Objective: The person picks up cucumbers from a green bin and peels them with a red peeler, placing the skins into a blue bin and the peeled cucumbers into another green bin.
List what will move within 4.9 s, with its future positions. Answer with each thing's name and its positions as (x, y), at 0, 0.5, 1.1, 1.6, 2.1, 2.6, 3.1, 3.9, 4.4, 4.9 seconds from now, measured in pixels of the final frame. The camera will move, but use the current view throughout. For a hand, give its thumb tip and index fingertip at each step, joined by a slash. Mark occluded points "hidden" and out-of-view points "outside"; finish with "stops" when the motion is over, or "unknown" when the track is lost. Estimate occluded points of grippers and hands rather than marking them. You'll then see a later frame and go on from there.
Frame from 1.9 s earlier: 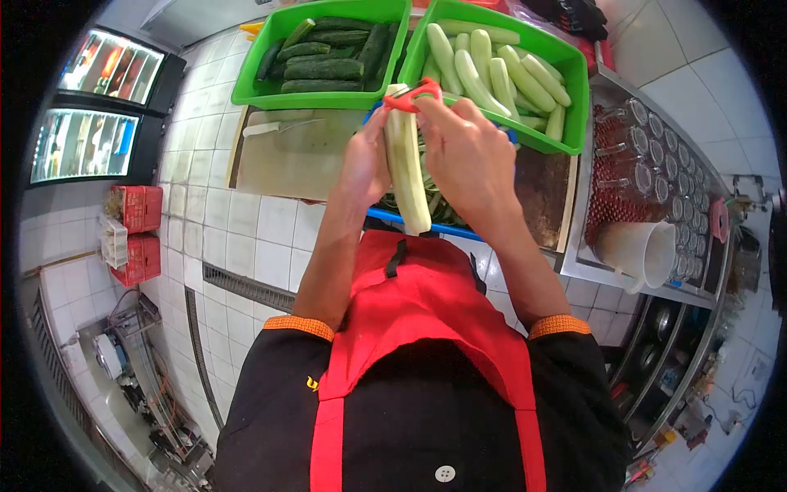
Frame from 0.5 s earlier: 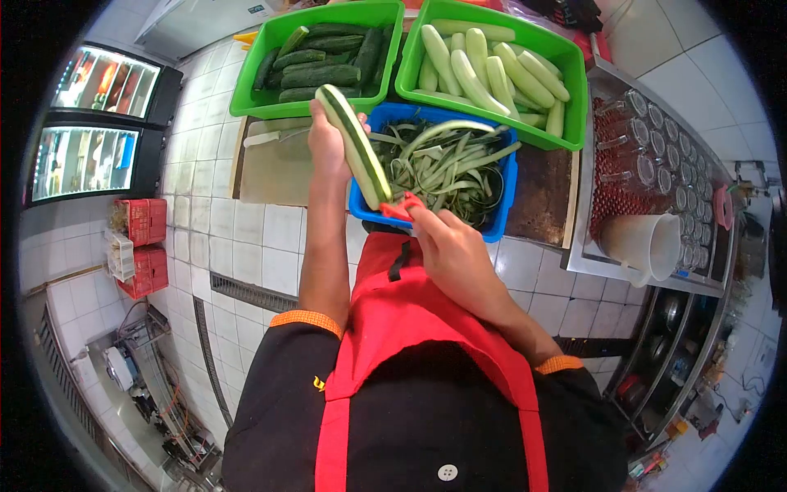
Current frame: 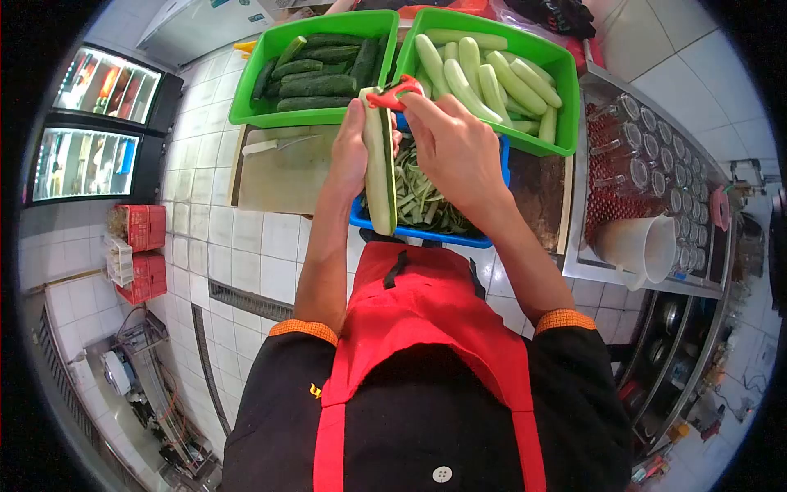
red peeler: (395, 95) (384, 187) (419, 173) (405, 161) (392, 119) (386, 204) (395, 111) (382, 129) (398, 176) (399, 157)
long cucumber: (379, 161) (335, 142) (334, 138) (371, 148) (372, 172) (341, 150) (387, 154) (374, 160) (355, 134) (361, 135)
left hand: (350, 94)/(387, 106) (291, 113)/(330, 109) (274, 109)/(322, 102) (337, 114)/(383, 111) (354, 148)/(376, 139) (307, 121)/(344, 118) (365, 120)/(401, 122) (341, 123)/(382, 133) (321, 115)/(357, 113) (325, 103)/(363, 104)
right hand: (415, 119)/(414, 104) (404, 204)/(399, 196) (432, 185)/(427, 182) (423, 183)/(424, 163) (417, 142)/(416, 127) (403, 219)/(403, 212) (415, 125)/(417, 116) (402, 140)/(404, 137) (414, 196)/(411, 186) (417, 169)/(421, 163)

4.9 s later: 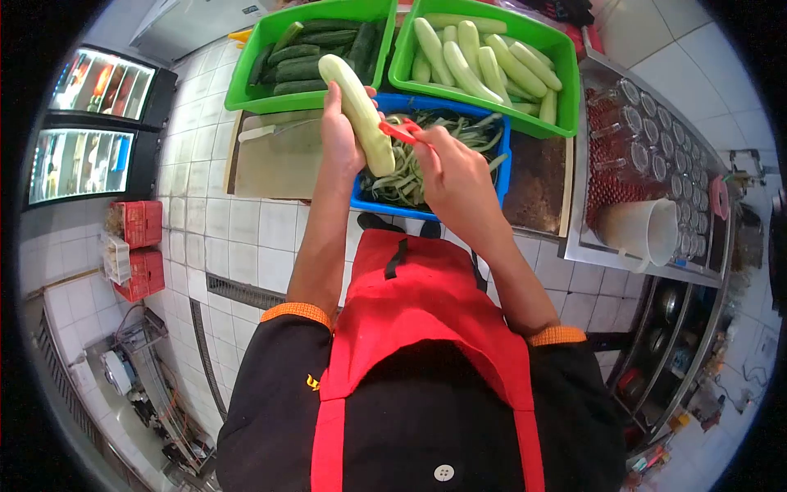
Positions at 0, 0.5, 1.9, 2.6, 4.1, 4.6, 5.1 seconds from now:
red peeler: (402, 130) (462, 177) (507, 191) (540, 215) (410, 42) (420, 121) (411, 60)
long cucumber: (360, 114) (350, 105) (412, 64) (548, 89) stops
slender cucumber: (287, 37) (287, 37) (287, 37) (286, 35) (384, 85) (378, 97) (384, 123)
left hand: (324, 81)/(363, 82) (316, 75)/(351, 74) (410, 30)/(422, 35) (289, 35)/(270, 28) (364, 41)/(395, 42) (354, 51)/(397, 63) (367, 65)/(405, 81)
right hand: (421, 142)/(424, 137) (477, 172)/(471, 184) (516, 193)/(515, 218) (546, 212)/(532, 230) (427, 78)/(427, 61) (443, 141)/(438, 134) (434, 88)/(432, 76)

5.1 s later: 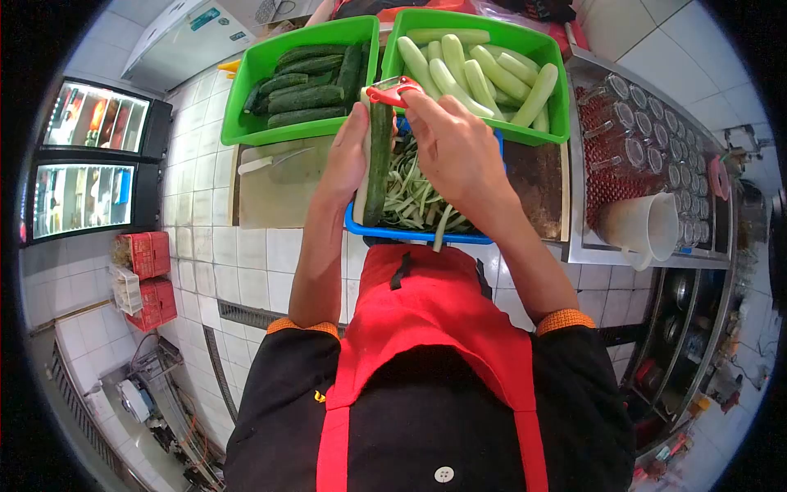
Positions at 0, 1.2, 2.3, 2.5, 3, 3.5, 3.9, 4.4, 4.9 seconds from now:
red peeler: (393, 93) (375, 123) (397, 184) (429, 144) (436, 168) (408, 115) (387, 181) (396, 102) (385, 215)
slender cucumber: (375, 157) (365, 145) (347, 134) (365, 171) (353, 179) (385, 167) (333, 136) (390, 162) (335, 144)
left hand: (353, 99)/(392, 110) (335, 94)/(367, 96) (330, 87)/(363, 88) (376, 124)/(391, 139) (353, 130)/(377, 151) (366, 114)/(397, 121) (282, 113)/(318, 107) (366, 109)/(393, 111) (291, 119)/(324, 114)
right hand: (419, 120)/(416, 107) (400, 140)/(396, 127) (423, 201)/(411, 182) (458, 147)/(447, 116) (457, 165)/(452, 154) (437, 127)/(435, 124) (407, 192)/(409, 189) (419, 114)/(421, 107) (404, 221)/(401, 215)

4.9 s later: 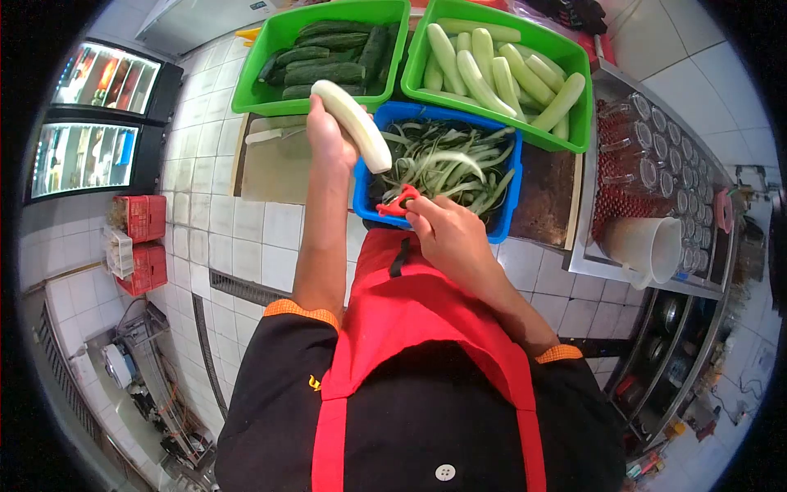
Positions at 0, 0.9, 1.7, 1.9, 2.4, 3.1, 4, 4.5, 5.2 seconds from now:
red peeler: (400, 203) (393, 143) (400, 103) (396, 181) (388, 87) (428, 131) (411, 216) (398, 170) (407, 114)
slender cucumber: (355, 123) (370, 132) (383, 143) (353, 134) (385, 141) (384, 148) (342, 126) (358, 122) (395, 154)
left hand: (311, 92)/(345, 90) (333, 86)/(372, 88) (364, 89)/(398, 96) (318, 98)/(347, 88) (357, 96)/(386, 96) (360, 95)/(397, 107) (305, 92)/(338, 80) (325, 85)/(358, 82) (369, 90)/(407, 95)
right hand: (419, 212)/(416, 205) (417, 155)/(419, 152) (420, 120)/(422, 112) (415, 197)/(416, 189) (412, 93)/(414, 91) (443, 148)/(444, 139) (429, 221)/(428, 213) (419, 174)/(421, 166) (425, 134)/(427, 125)

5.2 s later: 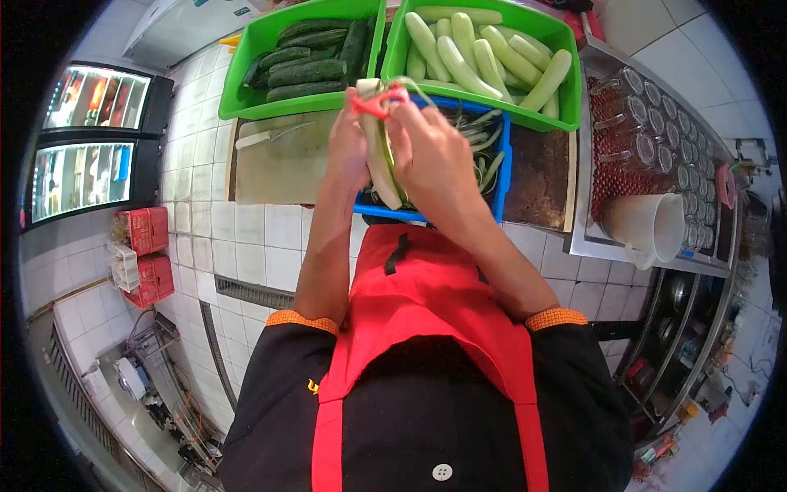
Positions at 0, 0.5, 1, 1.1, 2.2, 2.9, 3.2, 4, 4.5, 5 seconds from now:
red peeler: (379, 103) (416, 163) (445, 140) (451, 162) (489, 172) (463, 151) (441, 151) (396, 101) (418, 63) (375, 148)
slender cucumber: (378, 145) (350, 121) (378, 92) (403, 60) (464, 84) stops
thick cucumber: (306, 73) (306, 73) (306, 73) (306, 73) (306, 73) (306, 73) (300, 66) (333, 71) (376, 98) (381, 67)
strip of cucumber peel: hidden hidden hidden hidden (417, 145) (370, 130) stops
left hand: (343, 84)/(382, 85) (311, 77)/(342, 77) (337, 51)/(369, 57) (359, 28)/(381, 31) (386, 126)/(385, 131) (321, 77)/(321, 59) (318, 65)/(316, 58) (333, 28)/(374, 49) (395, 61)/(419, 71) (367, 30)/(403, 45)
right hand: (398, 122)/(401, 113) (436, 172)/(439, 163) (460, 155)/(461, 150) (466, 158)/(464, 160) (472, 182)/(465, 188) (449, 152)/(456, 159) (440, 161)/(449, 152) (405, 121)/(416, 108) (418, 90)/(429, 85) (382, 168)/(388, 163)

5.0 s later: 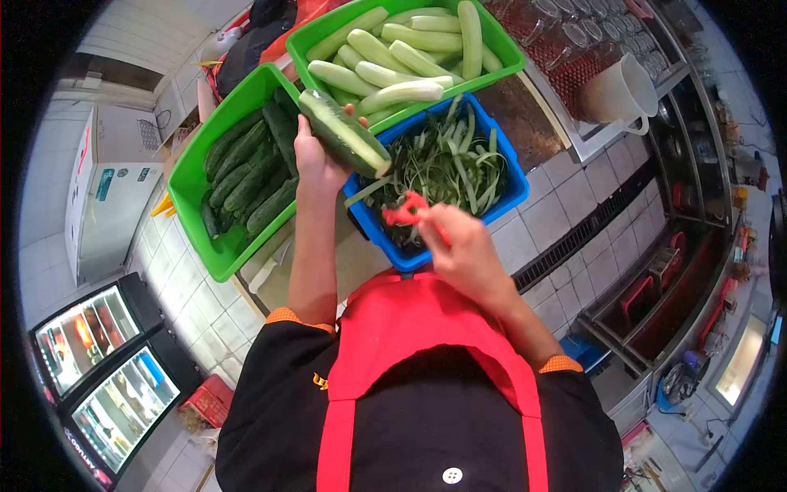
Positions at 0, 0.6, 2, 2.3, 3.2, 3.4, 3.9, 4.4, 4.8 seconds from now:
red peeler: (406, 212) (395, 145) (412, 105) (393, 229) (415, 140) (400, 105) (401, 135) (407, 127) (391, 195)
thick cucumber: (346, 134) (378, 159) (391, 170) (339, 142) (371, 158) (383, 170) (380, 162) (373, 164) (336, 150)
left hand: (295, 109)/(339, 98) (341, 104)/(384, 117) (370, 115)/(403, 127) (306, 103)/(347, 105) (327, 106)/(372, 112) (351, 113)/(393, 127) (348, 105)/(388, 108) (332, 110)/(376, 112) (289, 116)/(335, 109)
right hand: (428, 224)/(428, 216) (415, 158)/(423, 157) (429, 118)/(435, 113) (414, 225)/(420, 226) (433, 156)/(440, 150) (422, 118)/(433, 116) (420, 146)/(422, 140) (430, 144)/(434, 138) (411, 212)/(415, 209)

